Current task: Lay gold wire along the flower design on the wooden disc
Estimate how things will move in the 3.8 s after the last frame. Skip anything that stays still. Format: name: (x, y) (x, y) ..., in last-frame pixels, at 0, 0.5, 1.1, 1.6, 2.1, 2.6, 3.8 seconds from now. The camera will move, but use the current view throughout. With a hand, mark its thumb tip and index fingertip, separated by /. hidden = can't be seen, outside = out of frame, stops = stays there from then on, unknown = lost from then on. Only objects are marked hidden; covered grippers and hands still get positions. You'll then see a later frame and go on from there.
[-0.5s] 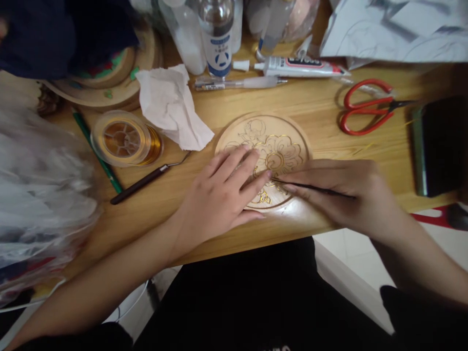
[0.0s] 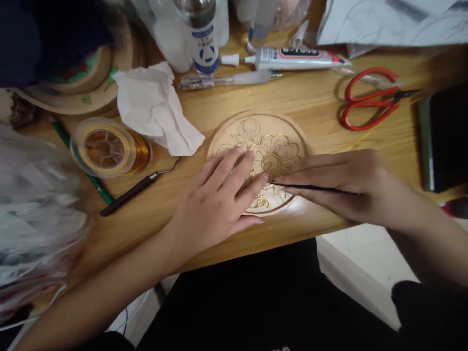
black tweezers: (314, 188) (309, 171) (332, 215) (301, 222) (295, 221) stops
strand of gold wire: (336, 150) (339, 120) (328, 125) (326, 128) (328, 139) (324, 141) (319, 147)
right hand: (290, 195)/(274, 194) (296, 186)/(278, 188) (298, 204)/(295, 193) (283, 206)/(279, 200) (278, 204)/(275, 199) (276, 202)/(276, 197) (277, 200)/(274, 198)

